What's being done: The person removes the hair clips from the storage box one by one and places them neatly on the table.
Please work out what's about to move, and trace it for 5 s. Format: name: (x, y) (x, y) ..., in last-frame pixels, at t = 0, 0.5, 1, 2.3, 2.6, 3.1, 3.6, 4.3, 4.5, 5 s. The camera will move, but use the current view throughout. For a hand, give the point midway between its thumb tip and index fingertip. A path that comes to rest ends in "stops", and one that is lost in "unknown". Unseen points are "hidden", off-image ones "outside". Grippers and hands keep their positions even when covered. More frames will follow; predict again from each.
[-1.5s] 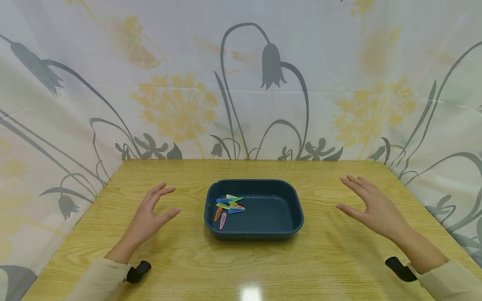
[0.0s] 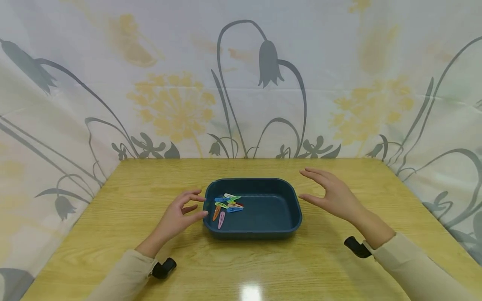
right hand: (303, 184) (288, 183) (274, 182) (244, 186) (241, 192) (238, 198) (236, 200) (237, 203) stops

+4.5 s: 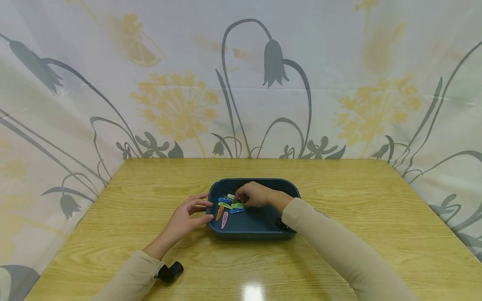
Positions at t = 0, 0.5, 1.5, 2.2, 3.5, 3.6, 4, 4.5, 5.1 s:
green hair clip: (238, 202) (241, 203) (245, 189) (264, 182) (305, 183) (308, 184) (312, 189) (317, 194) (318, 200)
right hand: (240, 204) (241, 204) (246, 189) (263, 181) (304, 182) (307, 183) (312, 188) (317, 193) (318, 197)

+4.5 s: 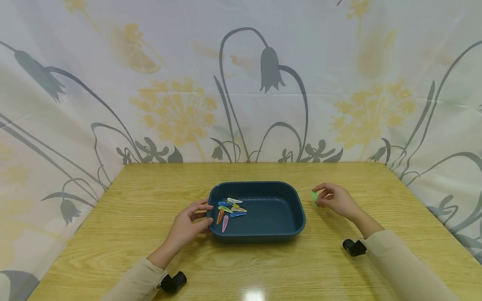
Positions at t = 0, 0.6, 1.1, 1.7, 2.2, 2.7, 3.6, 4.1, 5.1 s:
right hand: (315, 195) (316, 200) (316, 201) (314, 198) (310, 188) (297, 186) (263, 188) (248, 190) (240, 208)

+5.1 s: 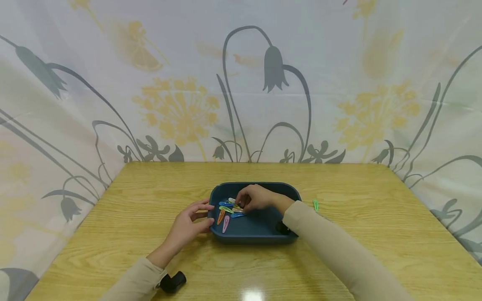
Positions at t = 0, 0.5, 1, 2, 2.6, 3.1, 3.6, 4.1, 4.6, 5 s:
pale peach hair clip: (239, 209) (238, 209) (238, 204) (249, 189) (264, 183) (280, 180) (292, 180) (303, 182) (312, 188) (316, 194)
right hand: (242, 208) (241, 208) (240, 204) (250, 188) (264, 182) (280, 178) (292, 177) (303, 179) (313, 186) (318, 191)

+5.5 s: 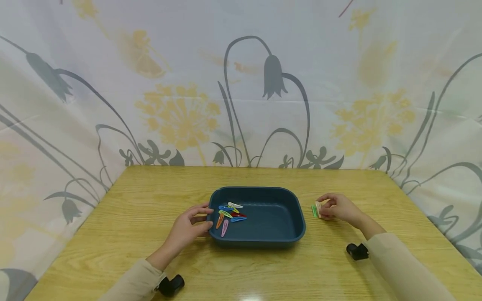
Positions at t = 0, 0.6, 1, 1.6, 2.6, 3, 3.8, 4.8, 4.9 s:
right hand: (319, 204) (320, 207) (319, 208) (318, 195) (294, 186) (282, 185) (259, 190) (243, 207) (242, 209)

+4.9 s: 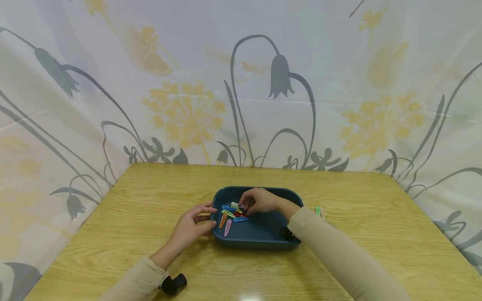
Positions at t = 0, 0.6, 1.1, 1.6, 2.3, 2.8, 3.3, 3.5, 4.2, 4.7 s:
red hair clip: (240, 215) (239, 214) (249, 212) (250, 208) (257, 190) (271, 182) (286, 181) (292, 181) (310, 189) (317, 195)
right hand: (246, 209) (242, 211) (248, 213) (252, 207) (258, 190) (272, 182) (287, 180) (293, 181) (311, 188) (318, 194)

